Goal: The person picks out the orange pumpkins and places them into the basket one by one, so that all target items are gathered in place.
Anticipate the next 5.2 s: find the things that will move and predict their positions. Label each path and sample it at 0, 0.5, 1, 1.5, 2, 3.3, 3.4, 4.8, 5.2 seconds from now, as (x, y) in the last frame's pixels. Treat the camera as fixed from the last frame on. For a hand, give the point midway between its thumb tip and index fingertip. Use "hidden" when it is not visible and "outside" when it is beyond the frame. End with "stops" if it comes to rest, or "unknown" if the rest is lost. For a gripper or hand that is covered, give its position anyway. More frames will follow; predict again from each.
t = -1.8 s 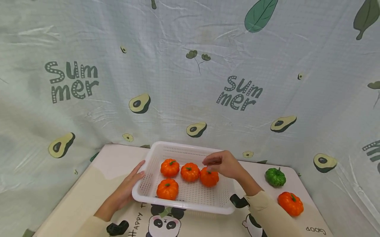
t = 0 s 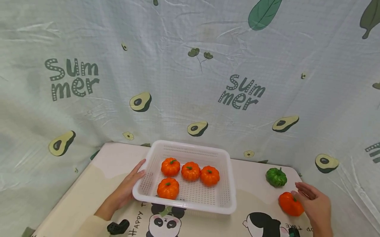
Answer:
orange pumpkin: (291, 203) (291, 204) (291, 203) (287, 197) (282, 193) (259, 185) (258, 185) (234, 182) (227, 182)
right hand: (292, 186) (289, 196) (291, 199) (286, 193) (279, 189) (254, 182) (252, 182) (229, 181) (221, 182)

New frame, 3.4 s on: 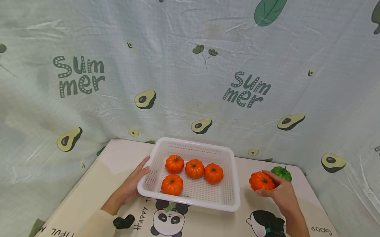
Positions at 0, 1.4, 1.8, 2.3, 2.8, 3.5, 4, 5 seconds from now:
orange pumpkin: (262, 183) (239, 180) (232, 180) (223, 182) (215, 184) (209, 186) (207, 187) (203, 189)
right hand: (256, 181) (233, 179) (225, 180) (216, 181) (209, 184) (202, 187) (201, 188) (199, 189)

